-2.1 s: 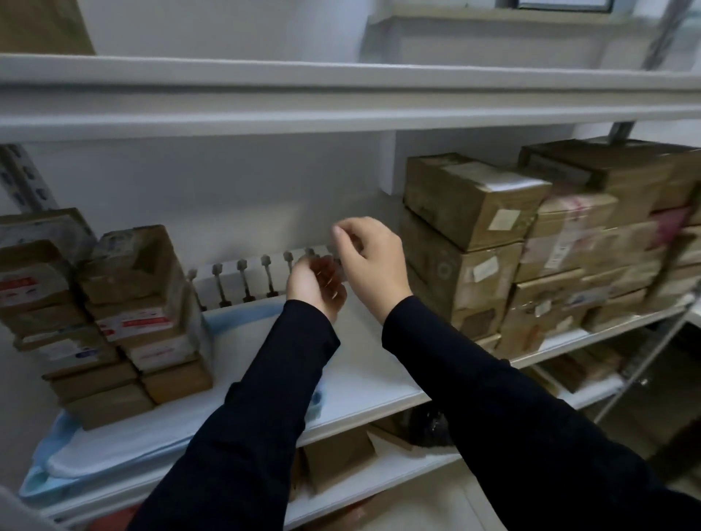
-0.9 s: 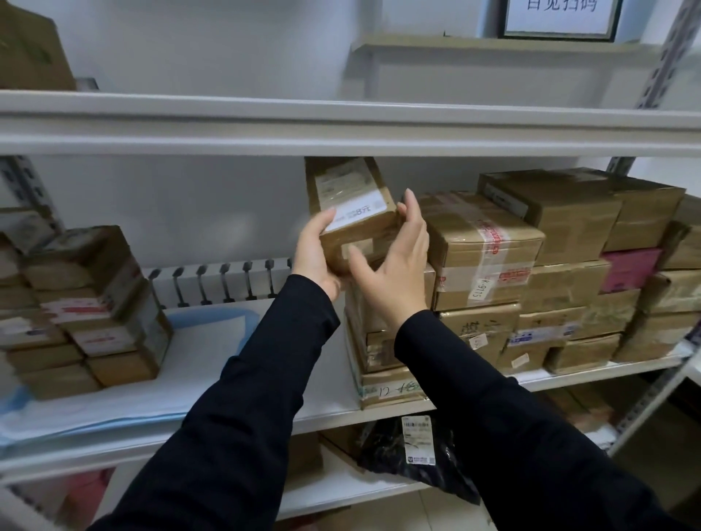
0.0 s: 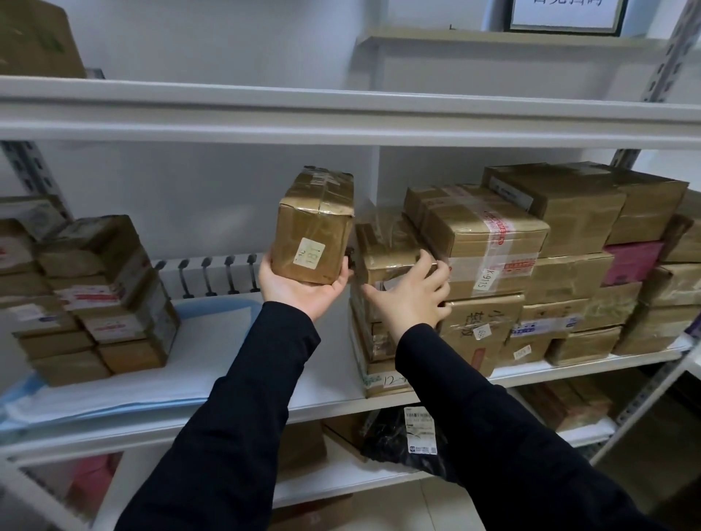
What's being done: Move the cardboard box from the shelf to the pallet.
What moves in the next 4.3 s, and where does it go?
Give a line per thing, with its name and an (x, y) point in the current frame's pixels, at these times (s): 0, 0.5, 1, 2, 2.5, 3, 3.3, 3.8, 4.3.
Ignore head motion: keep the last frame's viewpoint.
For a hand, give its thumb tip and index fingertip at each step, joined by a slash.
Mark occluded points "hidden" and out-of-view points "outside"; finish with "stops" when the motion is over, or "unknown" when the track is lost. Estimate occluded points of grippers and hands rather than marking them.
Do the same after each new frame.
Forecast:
small cardboard box with white shipping label: (314, 226) (259, 240) (203, 286) (186, 339) (191, 375) stops
cardboard box with ring logo and small sticker: (389, 258) (351, 227) (292, 248) (224, 279) (181, 294) (166, 303) (167, 305) (177, 326) (177, 326)
cardboard box with dark patch on its end: (375, 339) (375, 339) (375, 339) (375, 339) (375, 339) (375, 339) (375, 339) (375, 339) (379, 305)
left hand: (278, 242)/(321, 236) (222, 272)/(254, 262) (182, 295)/(194, 291) (157, 350)/(164, 357) (145, 294)/(160, 300) (144, 304)/(152, 312) (149, 308)/(130, 318) (268, 287)/(273, 277) (366, 304)/(360, 314)
right hand: (365, 283)/(425, 250) (327, 273)/(381, 235) (292, 258)/(342, 264) (228, 274)/(249, 291) (160, 319)/(218, 289) (162, 315)/(182, 304) (174, 306)/(200, 295) (302, 278)/(313, 270) (372, 291)/(394, 279)

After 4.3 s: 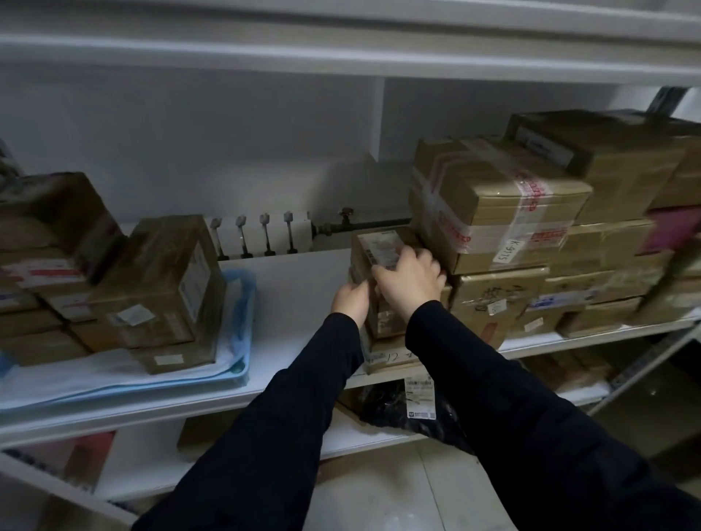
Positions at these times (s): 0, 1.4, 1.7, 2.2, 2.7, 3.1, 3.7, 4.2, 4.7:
cardboard box with dark patch on its end: (386, 279) (164, 210) (129, 227) (122, 241) stops
cardboard box with green-printed tape and handwritten number: (387, 353) (387, 353) (387, 353) (387, 353) (387, 353) (378, 310) (386, 308) (363, 285) (287, 202)
left hand: (370, 278)/(362, 287) (85, 212)/(105, 218) (32, 215)/(74, 223) (41, 223)/(30, 235) (196, 222)/(193, 210) (335, 301)/(328, 301) (361, 329)/(346, 324) (338, 280)/(330, 280) (265, 221)/(240, 208)
right hand: (378, 264)/(403, 249) (159, 219)/(200, 220) (125, 222)/(166, 228) (159, 223)/(184, 232) (245, 263)/(256, 255) (344, 289)/(376, 278) (377, 302)/(395, 289) (377, 281)/(392, 279) (341, 228)/(343, 223)

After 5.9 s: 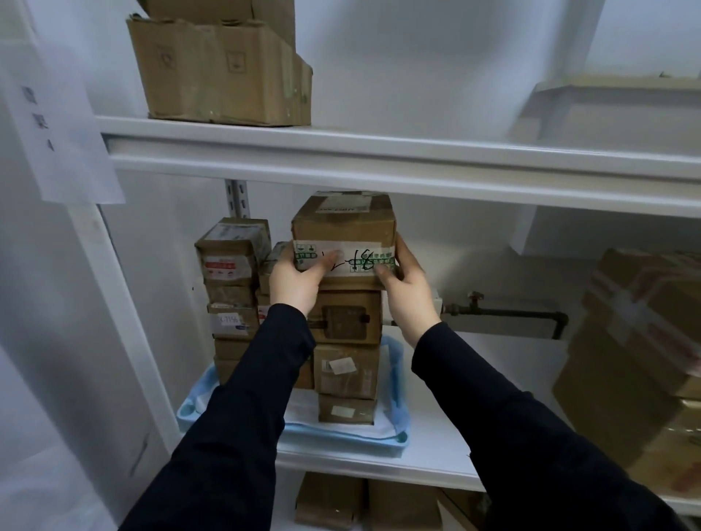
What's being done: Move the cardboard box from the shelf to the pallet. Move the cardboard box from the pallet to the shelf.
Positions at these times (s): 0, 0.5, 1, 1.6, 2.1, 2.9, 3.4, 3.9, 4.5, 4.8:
red-and-white taped box labeled K-9115: (648, 317) (648, 317) (648, 317) (648, 317) (684, 321) (609, 336) (599, 317) (615, 194) outside outside
left hand: (340, 248)/(312, 242) (347, 254)/(300, 232) (427, 270)/(395, 225) (632, 314)/(647, 318) outside/(682, 325) (648, 301)/(643, 343) outside/(622, 304) outside/(665, 175) unknown
right hand: (377, 262)/(388, 231) (369, 278)/(410, 248) (479, 289)/(460, 285) outside outside outside outside outside outside outside

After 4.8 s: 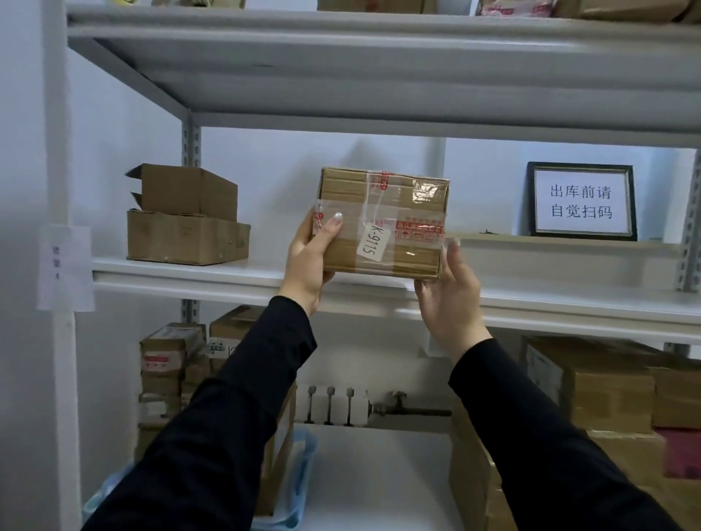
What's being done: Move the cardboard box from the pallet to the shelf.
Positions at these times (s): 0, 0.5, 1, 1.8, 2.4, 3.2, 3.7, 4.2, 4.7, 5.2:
red-and-white taped box labeled K-9115: (381, 223) (365, 246) stops
box with black Chinese characters labeled K-4545: (507, 479) (507, 479) (507, 479) (507, 479) (518, 454) (477, 434) (417, 393) (402, 272) (385, 189) (389, 177)
left hand: (339, 218)/(337, 207) (336, 240)/(326, 239) (332, 268)/(300, 239) (436, 402)/(441, 404) (502, 451)/(483, 460) (439, 391)/(460, 430) (379, 331)/(380, 354) (398, 251)/(338, 209) (382, 223)/(339, 136) (339, 175)/(335, 146)
right hand: (443, 235)/(414, 238) (389, 268)/(389, 255) (393, 266)/(416, 252) (488, 432)/(497, 419) (539, 448)/(560, 449) (493, 402)/(503, 393) (448, 351)/(443, 344) (459, 276)/(439, 259) (456, 231)/(454, 201) (416, 195)/(431, 162)

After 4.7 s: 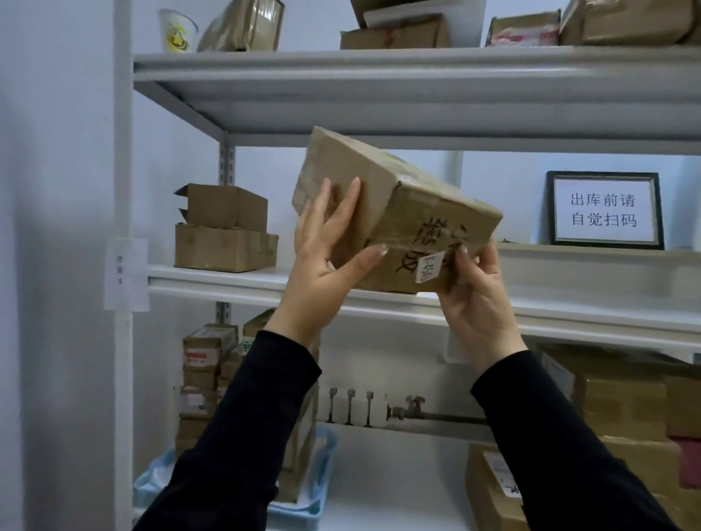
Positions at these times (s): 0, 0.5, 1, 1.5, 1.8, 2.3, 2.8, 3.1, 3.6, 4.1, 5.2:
box with black Chinese characters labeled K-4545: (394, 214) (403, 196) (387, 186) (387, 190) (386, 189) (386, 196) stops
cardboard box with red stamp print: (495, 489) (495, 489) (495, 489) (495, 489) (495, 489) (495, 489) (495, 489) (495, 489) (526, 499) (516, 491) (468, 381)
left hand: (391, 242)/(357, 174) (358, 196)/(355, 170) (346, 188)/(345, 188) (343, 196)/(340, 199) (348, 207)/(340, 212) (378, 255)/(347, 246) (468, 325)/(478, 329) (496, 385)/(506, 389) (498, 493)/(492, 498) (498, 448)/(479, 462) (440, 356)/(454, 380)
right hand: (454, 247)/(456, 221) (427, 211)/(442, 182) (417, 196)/(412, 192) (410, 205)/(403, 207) (407, 216)/(424, 213) (442, 280)/(434, 287) (483, 361)/(482, 367) (509, 417)/(512, 424) (527, 481)/(547, 491) (533, 460)/(539, 456) (526, 343)/(506, 356)

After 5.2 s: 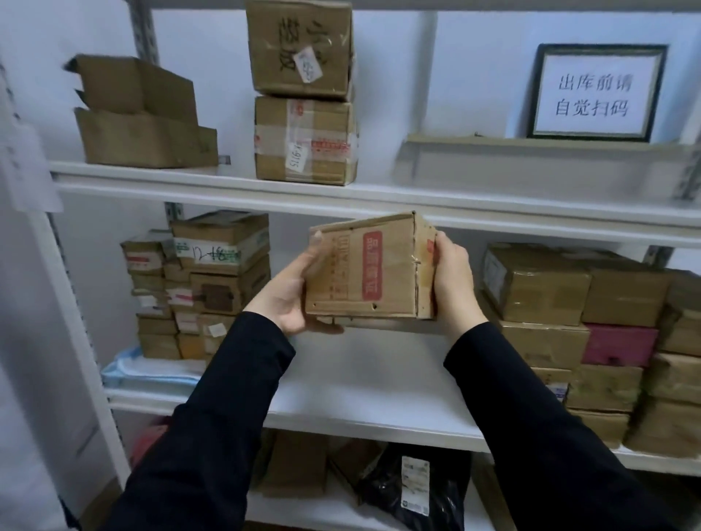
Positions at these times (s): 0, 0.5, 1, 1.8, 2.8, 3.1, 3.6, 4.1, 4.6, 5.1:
cardboard box with red stamp print: (370, 268) (356, 185) (369, 22) outside outside outside outside outside hidden hidden
left hand: (326, 240)/(348, 266) (283, 162)/(311, 147) outside outside outside (246, 24)/(290, 49) (254, 52)/(287, 72) (294, 80)/(271, 51) (408, 168)/(413, 176) (486, 242)/(497, 251)
right hand: (432, 229)/(423, 246) (451, 123)/(452, 137) outside outside outside (360, 30)/(354, 60) (337, 52)/(311, 76) (349, 95)/(349, 101) (419, 192)/(409, 198) (535, 248)/(567, 246)

